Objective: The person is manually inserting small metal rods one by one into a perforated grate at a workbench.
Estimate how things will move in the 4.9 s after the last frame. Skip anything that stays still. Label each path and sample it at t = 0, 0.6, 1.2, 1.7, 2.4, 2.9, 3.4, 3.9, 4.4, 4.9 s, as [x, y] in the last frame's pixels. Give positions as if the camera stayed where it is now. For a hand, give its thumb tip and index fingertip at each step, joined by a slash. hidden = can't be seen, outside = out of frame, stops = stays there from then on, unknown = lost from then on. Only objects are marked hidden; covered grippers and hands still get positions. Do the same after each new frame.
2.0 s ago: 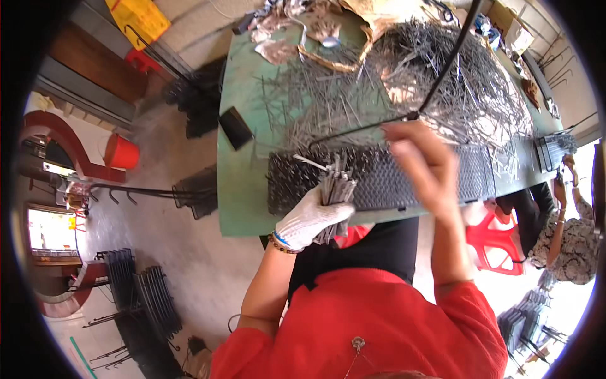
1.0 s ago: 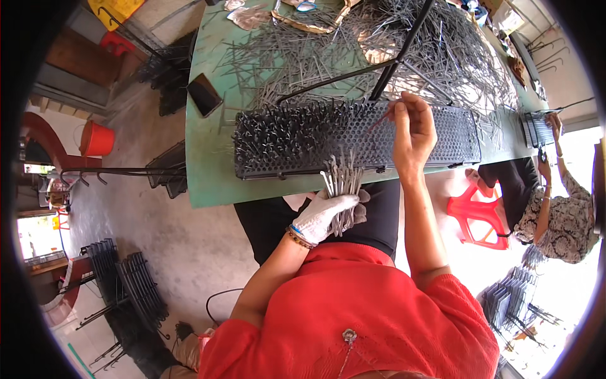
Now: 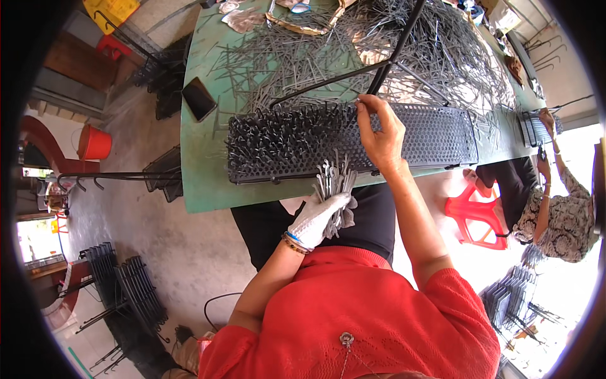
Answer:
right hand: [360, 107]/[363, 97] [355, 118]/[353, 107] [358, 147]/[357, 147] [378, 107]/[380, 99] [354, 116]/[353, 108] [365, 111]/[364, 106] [356, 112]/[355, 107] [376, 109]/[375, 105] [365, 124]/[366, 108] [470, 137]/[480, 142]

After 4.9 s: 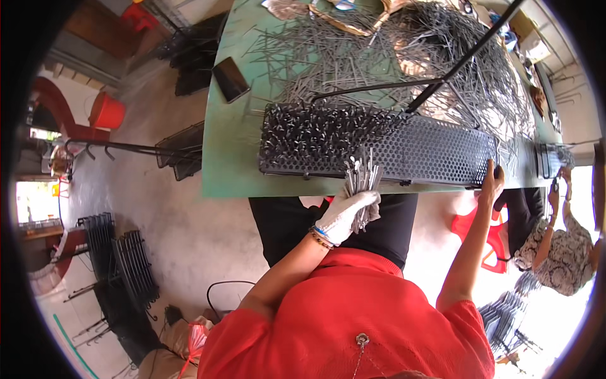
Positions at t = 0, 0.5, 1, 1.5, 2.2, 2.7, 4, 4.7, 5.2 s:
bundle of thin metal rods: [361, 189] [343, 186] [374, 179] [382, 170] [390, 165] [391, 165] [396, 162] stops
black perforated grate with hanger frame: [386, 145] [365, 146] [371, 128] [390, 112] stops
thin metal rod: hidden hidden hidden hidden [386, 129] [395, 130] [404, 132] [412, 85] [410, 86]
left hand: [371, 194]/[374, 194] [352, 188]/[357, 189] [384, 180]/[386, 179] [394, 171]/[394, 172] [399, 167]/[400, 169] [400, 169]/[398, 161] [407, 169]/[405, 160] [406, 164]/[406, 161] [409, 163]/[409, 162]
right hand: [490, 160]/[498, 166] [469, 157]/[477, 159] [472, 144]/[482, 141] [432, 140]/[431, 134] [433, 94]/[432, 88] [416, 84]/[418, 78] [405, 111]/[405, 107] [419, 76]/[421, 70] [417, 78]/[418, 72]

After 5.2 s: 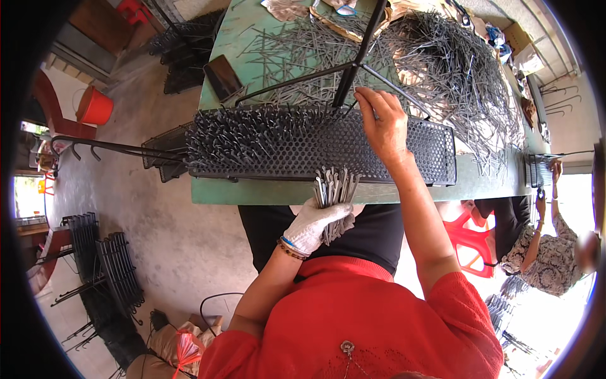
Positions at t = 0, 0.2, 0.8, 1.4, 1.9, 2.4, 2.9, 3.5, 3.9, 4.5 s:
bundle of thin metal rods: [334, 201] [335, 201] [332, 195] [332, 198] [331, 201] [331, 201] [326, 201] stops
thin metal rod: hidden hidden [352, 178] [353, 157] [363, 115] [342, 109] hidden hidden hidden hidden
left hand: [347, 207]/[349, 204] [348, 206]/[350, 204] [346, 200]/[346, 195] [344, 202]/[346, 200] [342, 204]/[344, 202] [341, 205]/[343, 202] [338, 206]/[340, 202] [332, 197]/[336, 196] [332, 195]/[337, 197] [337, 199]/[339, 200]
right hand: [359, 99]/[360, 91] [353, 104]/[353, 96] [341, 160]/[344, 159] [358, 130]/[356, 136] [381, 102]/[381, 101] [351, 98]/[353, 94] [355, 152]/[342, 141] [363, 121]/[363, 102] [356, 109]/[361, 86] [346, 113]/[343, 97]

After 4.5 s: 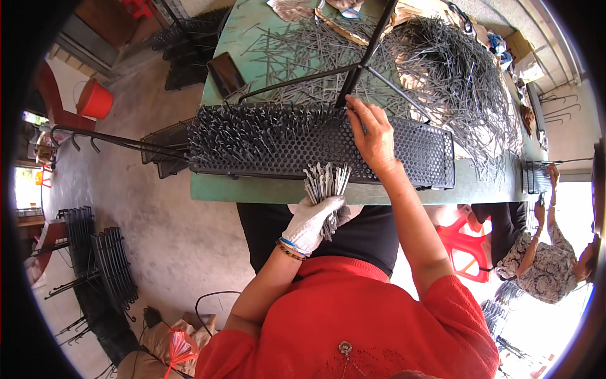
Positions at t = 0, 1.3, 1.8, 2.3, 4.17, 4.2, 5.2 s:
few thin metal rods: hidden [370, 136] [363, 111] [355, 162] [353, 111] stops
right hand: [351, 114]/[349, 97] [388, 113]/[385, 110] [371, 102]/[372, 95] [360, 128]/[357, 127] [359, 99]/[359, 89] [359, 99]/[359, 89] [354, 103]/[352, 91]

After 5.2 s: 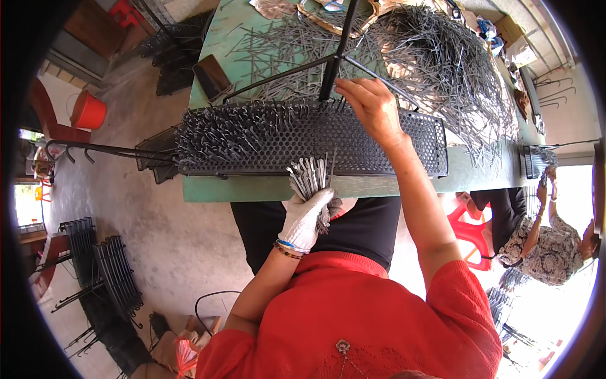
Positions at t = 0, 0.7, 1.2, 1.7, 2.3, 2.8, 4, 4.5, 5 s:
right hand: [343, 94]/[339, 82] [345, 92]/[341, 79] [345, 89]/[342, 76] [349, 89]/[348, 79] [340, 100]/[336, 90] [337, 141]/[338, 132] [351, 98]/[351, 90] [352, 114]/[356, 107] [354, 141]/[351, 142]

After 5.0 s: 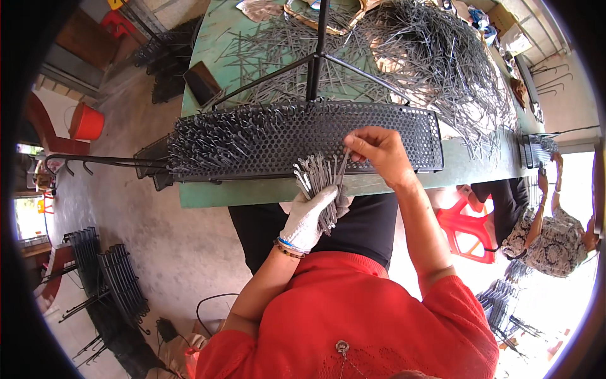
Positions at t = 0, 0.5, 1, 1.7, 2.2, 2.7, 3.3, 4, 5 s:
few thin metal rods: [342, 170] [353, 99] [346, 101] [346, 103] hidden hidden hidden hidden hidden
thin metal rod: hidden hidden hidden hidden hidden [340, 178] [356, 102] hidden hidden
thin metal rod: hidden hidden hidden hidden hidden hidden hidden [333, 170] [374, 108]
right hand: [349, 138]/[346, 139] [373, 84]/[374, 78] [351, 90]/[353, 82] [351, 89]/[354, 80] [351, 98]/[352, 90] [338, 157]/[337, 158] [367, 89]/[368, 81] [340, 153]/[343, 150] [392, 93]/[389, 90]

